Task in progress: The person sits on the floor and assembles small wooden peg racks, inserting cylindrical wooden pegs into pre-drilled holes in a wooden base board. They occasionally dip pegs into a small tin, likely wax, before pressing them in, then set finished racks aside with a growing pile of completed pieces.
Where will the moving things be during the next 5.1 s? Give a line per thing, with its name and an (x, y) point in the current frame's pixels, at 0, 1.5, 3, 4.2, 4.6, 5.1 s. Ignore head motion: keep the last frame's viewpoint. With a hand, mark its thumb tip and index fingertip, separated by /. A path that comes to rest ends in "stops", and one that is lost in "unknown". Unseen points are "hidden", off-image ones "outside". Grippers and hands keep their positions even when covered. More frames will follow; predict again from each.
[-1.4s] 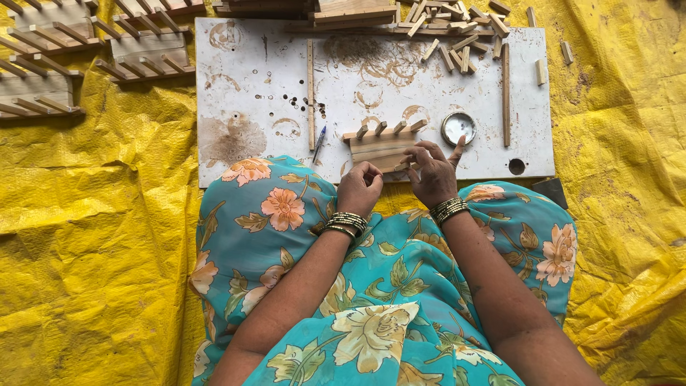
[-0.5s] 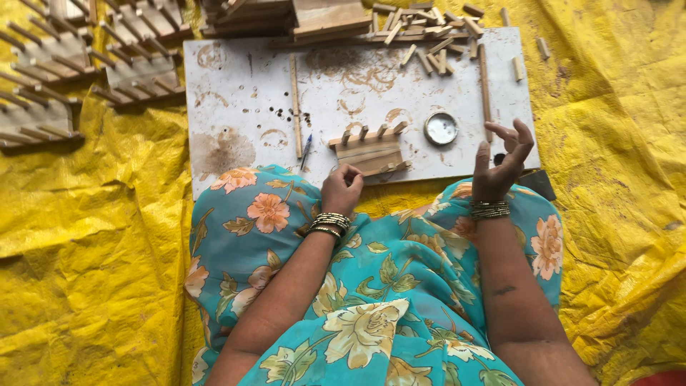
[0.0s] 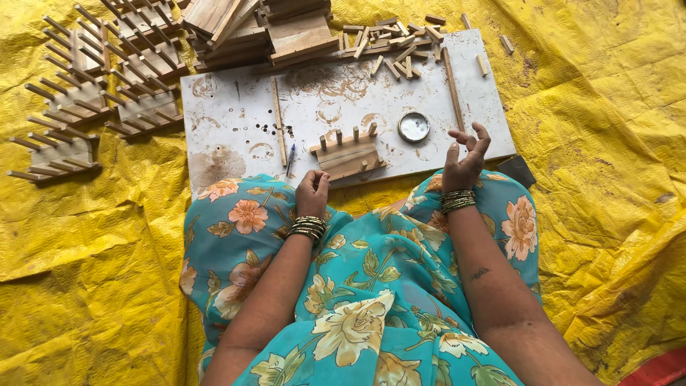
small wooden peg: (392, 69) (390, 58) (374, 208) (347, 185) stops
left hand: (328, 171)/(328, 174) (380, 246)/(378, 247) (370, 215)/(371, 205) (347, 189)/(345, 184) stops
right hand: (453, 142)/(476, 118) (398, 73)/(391, 47) (397, 197)/(406, 166) (420, 146)/(412, 115) (415, 137)/(412, 102) (391, 143)/(380, 104)

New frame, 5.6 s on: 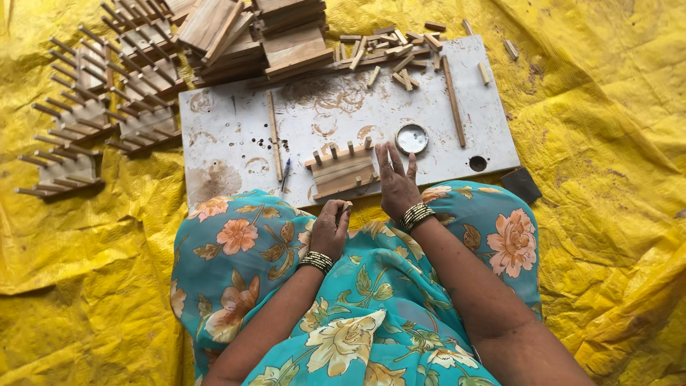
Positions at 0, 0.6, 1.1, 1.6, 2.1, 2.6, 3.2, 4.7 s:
left hand: (347, 211)/(345, 207) (356, 205)/(352, 200) (355, 205)/(352, 202) (352, 206)/(350, 201) (352, 205)/(350, 201) (351, 206)/(349, 201) (349, 204)/(347, 199) (353, 203)/(355, 193)
right hand: (392, 186)/(383, 144) (397, 180)/(388, 133) (403, 172)/(403, 125) (418, 165)/(430, 121) (417, 165)/(427, 118) (393, 172)/(393, 132) (444, 153)/(431, 123) (405, 190)/(391, 167)

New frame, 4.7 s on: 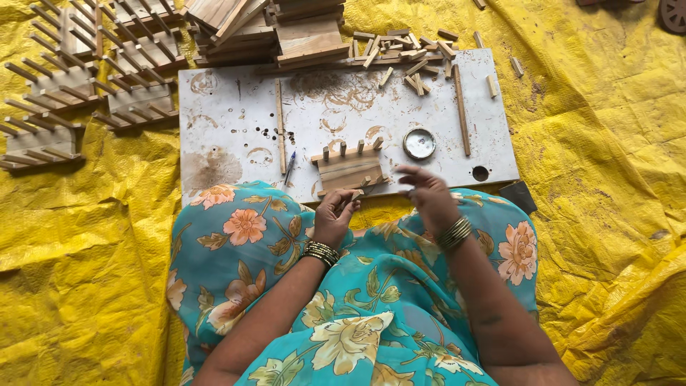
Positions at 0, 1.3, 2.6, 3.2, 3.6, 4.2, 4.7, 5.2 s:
right hand: (410, 194)/(398, 170) (386, 202)/(363, 195) (375, 208)/(364, 196) (385, 209)/(361, 193) (383, 205)/(362, 192) (380, 206)/(358, 197) (380, 204)/(389, 179) (356, 222)/(358, 213)

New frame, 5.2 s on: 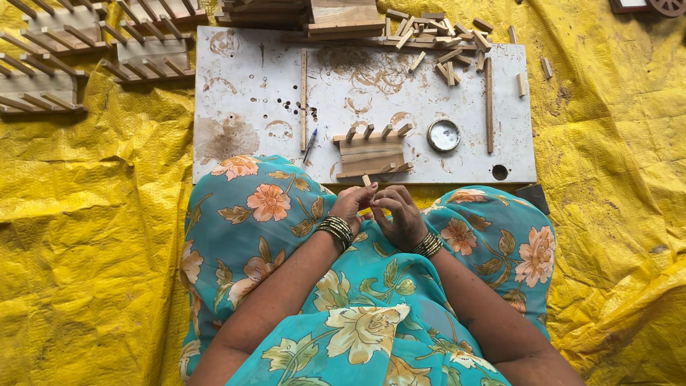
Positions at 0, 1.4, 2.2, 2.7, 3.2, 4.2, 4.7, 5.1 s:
small wooden peg: (368, 182) (387, 168) (379, 175) (376, 175) stops
left hand: (374, 182)/(368, 192) (392, 228)/(382, 217) (386, 224)/(378, 210) (387, 224)/(378, 205) (386, 224)/(378, 204) (390, 227)/(379, 211) stops
right hand: (372, 210)/(378, 201) (390, 172)/(394, 155) (384, 179)/(386, 166) (381, 179)/(383, 167) (380, 178)/(381, 167) stops

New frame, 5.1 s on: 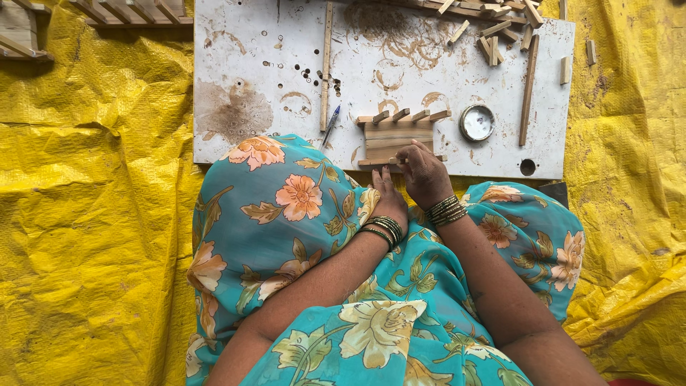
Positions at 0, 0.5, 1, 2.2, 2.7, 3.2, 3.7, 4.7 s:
small wooden peg: (494, 50) (494, 50) (494, 50) (494, 50) (490, 50) (523, 59) (480, 158) (424, 180)
left hand: (404, 213)/(390, 193) (400, 210)/(390, 193) (397, 212)/(392, 193) (402, 229)/(399, 215) (399, 227)/(395, 221) (397, 222)/(398, 213) (400, 197)/(406, 188) (407, 185)/(413, 171)
right hand: (403, 163)/(402, 155) (401, 164)/(402, 157) (400, 164)/(400, 154) (531, 115)/(558, 101) (478, 57)/(514, 35) (515, 68)/(555, 47) (481, 170)/(510, 145) (441, 223)/(436, 173)

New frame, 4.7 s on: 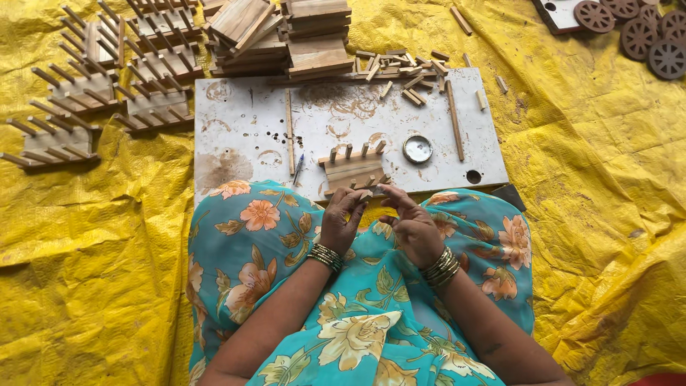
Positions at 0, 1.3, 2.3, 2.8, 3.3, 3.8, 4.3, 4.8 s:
right hand: (397, 231)/(381, 189) (403, 209)/(380, 189) (388, 212)/(362, 194) (387, 214)/(365, 193) (390, 211)/(364, 193) (392, 217)/(379, 188) (394, 219)/(375, 185) (393, 220)/(371, 181)

